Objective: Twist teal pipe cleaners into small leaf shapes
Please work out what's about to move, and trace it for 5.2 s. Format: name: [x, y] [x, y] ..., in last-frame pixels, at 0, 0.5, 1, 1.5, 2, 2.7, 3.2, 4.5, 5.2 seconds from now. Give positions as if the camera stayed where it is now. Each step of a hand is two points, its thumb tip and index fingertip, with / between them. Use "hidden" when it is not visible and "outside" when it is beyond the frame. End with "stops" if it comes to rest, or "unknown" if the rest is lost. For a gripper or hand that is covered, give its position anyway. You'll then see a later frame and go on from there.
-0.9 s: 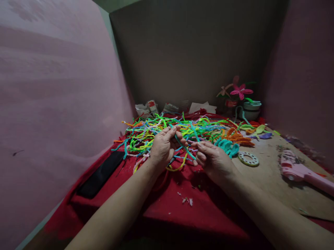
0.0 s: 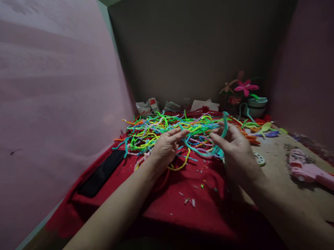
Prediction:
teal pipe cleaner: [211, 154] [227, 184] [221, 176] [240, 158] [238, 159] [233, 176] [237, 177] [241, 172] [242, 173]
scissors with yellow and red handles: [163, 177] [163, 177] [163, 177] [163, 177] [163, 177] [159, 173] hidden [171, 163] [174, 163]
left hand: [186, 132]/[186, 133] [196, 141]/[197, 137] [190, 138]/[186, 142] [195, 144]/[194, 144] [187, 136]/[184, 150] [156, 177]/[159, 171] unknown
right hand: [212, 134]/[218, 123] [190, 147]/[193, 150] [189, 145]/[191, 147] [199, 149]/[198, 150] [195, 154]/[195, 155] [192, 156]/[196, 156] [195, 152]/[196, 152] [196, 158]/[198, 154] [196, 159]/[199, 158]

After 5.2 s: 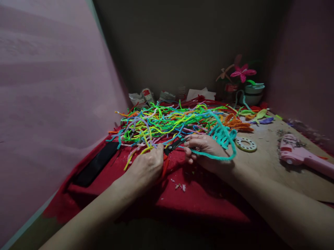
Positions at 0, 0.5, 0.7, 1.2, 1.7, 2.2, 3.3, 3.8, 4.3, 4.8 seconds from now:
teal pipe cleaner: [230, 158] [227, 161] [228, 160] [231, 159] [233, 154] [224, 175] [222, 162] [219, 158] [224, 157] [231, 153]
scissors with yellow and red handles: [166, 153] [169, 153] [169, 153] [160, 150] [156, 163] stops
left hand: [156, 159]/[162, 154] [159, 155]/[164, 152] [161, 157]/[166, 152] [162, 150]/[161, 143] [178, 143]/[179, 146] [179, 145]/[175, 149] [174, 152]/[175, 150] [173, 167]/[175, 168] [172, 159]/[174, 159] [180, 146]/[178, 153]
right hand: [185, 146]/[189, 146] [186, 147]/[188, 148] [186, 147]/[189, 148] [185, 138]/[184, 140] [184, 146]/[182, 150] [180, 147]/[184, 152] [178, 153]/[182, 158] [179, 164]/[184, 166] [178, 162]/[180, 163] [180, 156]/[183, 159]

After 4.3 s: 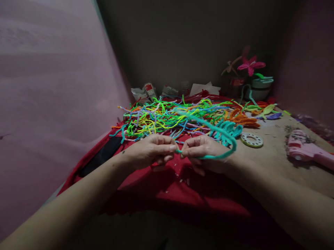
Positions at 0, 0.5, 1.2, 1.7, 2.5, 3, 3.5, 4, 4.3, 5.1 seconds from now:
teal pipe cleaner: [231, 151] [238, 148] [219, 170] [220, 168] [194, 149] [173, 134] [232, 97] [244, 101] [240, 100] [246, 93]
left hand: [177, 154]/[178, 154] [185, 141]/[183, 148] [179, 125]/[172, 132] [185, 125]/[177, 133] [177, 117]/[177, 120] [144, 100]/[146, 101] [168, 109]/[167, 111] [202, 133]/[198, 136] [204, 137]/[199, 142] [198, 134]/[195, 141]
right hand: [182, 156]/[184, 158] [185, 150]/[188, 154] [182, 146]/[189, 149] [182, 146]/[191, 150] [181, 148]/[187, 149] [184, 146]/[180, 150] [198, 122]/[197, 121] [202, 118]/[201, 121] [202, 119]/[204, 121] [207, 115]/[206, 119]

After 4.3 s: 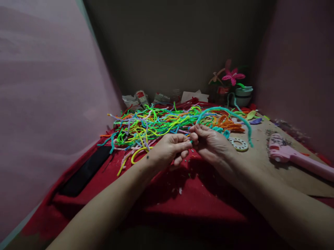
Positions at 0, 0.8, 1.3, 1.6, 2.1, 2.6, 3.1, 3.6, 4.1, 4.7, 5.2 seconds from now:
teal pipe cleaner: [223, 109] [228, 103] [229, 103] [214, 119] [184, 131] [184, 141] [181, 134] [173, 130] [173, 129] [173, 133] [176, 135]
left hand: [193, 145]/[189, 149] [188, 142]/[185, 149] [189, 148]/[181, 154] [188, 157]/[177, 162] [168, 125]/[165, 123] [184, 134]/[185, 137] [186, 137]/[184, 144] [179, 131]/[175, 140] [178, 130]/[174, 140] [179, 132]/[171, 141] [181, 133]/[170, 141]
right hand: [191, 127]/[193, 129] [196, 123]/[195, 127] [194, 124]/[195, 127] [213, 110]/[215, 110] [195, 124]/[196, 123] [184, 134]/[182, 138] [183, 145]/[180, 151] [185, 140]/[183, 138] [182, 142]/[184, 139] [180, 147]/[182, 148] [181, 146]/[179, 147]

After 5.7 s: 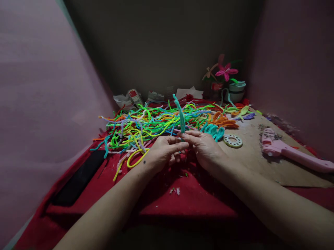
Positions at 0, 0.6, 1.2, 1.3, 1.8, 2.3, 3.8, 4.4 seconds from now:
teal pipe cleaner: [183, 126] [183, 128] [177, 134] [176, 135] [174, 146] [164, 151] [169, 138] [174, 146]
left hand: [188, 142]/[183, 149] [182, 137]/[179, 144] [176, 138]/[176, 139] [176, 140]/[178, 142] [175, 152]/[174, 155] [174, 147]/[164, 154] [173, 142]/[167, 148] [175, 144]/[174, 150]
right hand: [180, 135]/[181, 135] [181, 137]/[183, 138] [179, 145]/[182, 149] [179, 147]/[183, 151] [178, 155]/[180, 158] [179, 150]/[179, 160] [176, 145]/[174, 148] [175, 147]/[176, 155]

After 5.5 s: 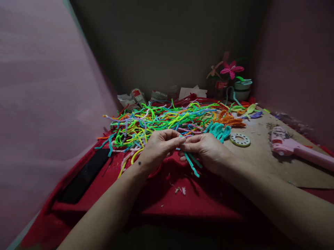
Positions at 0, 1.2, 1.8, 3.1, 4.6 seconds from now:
teal pipe cleaner: [188, 157] [184, 141] [190, 135] [188, 139] [188, 138]
left hand: [185, 140]/[182, 143] [181, 134]/[181, 133] [183, 146]/[193, 146] [177, 144]/[180, 147] [192, 148]/[185, 154]
right hand: [180, 149]/[181, 150] [182, 139]/[188, 144] [189, 133]/[191, 135] [187, 146]/[192, 147] [186, 144]/[192, 148]

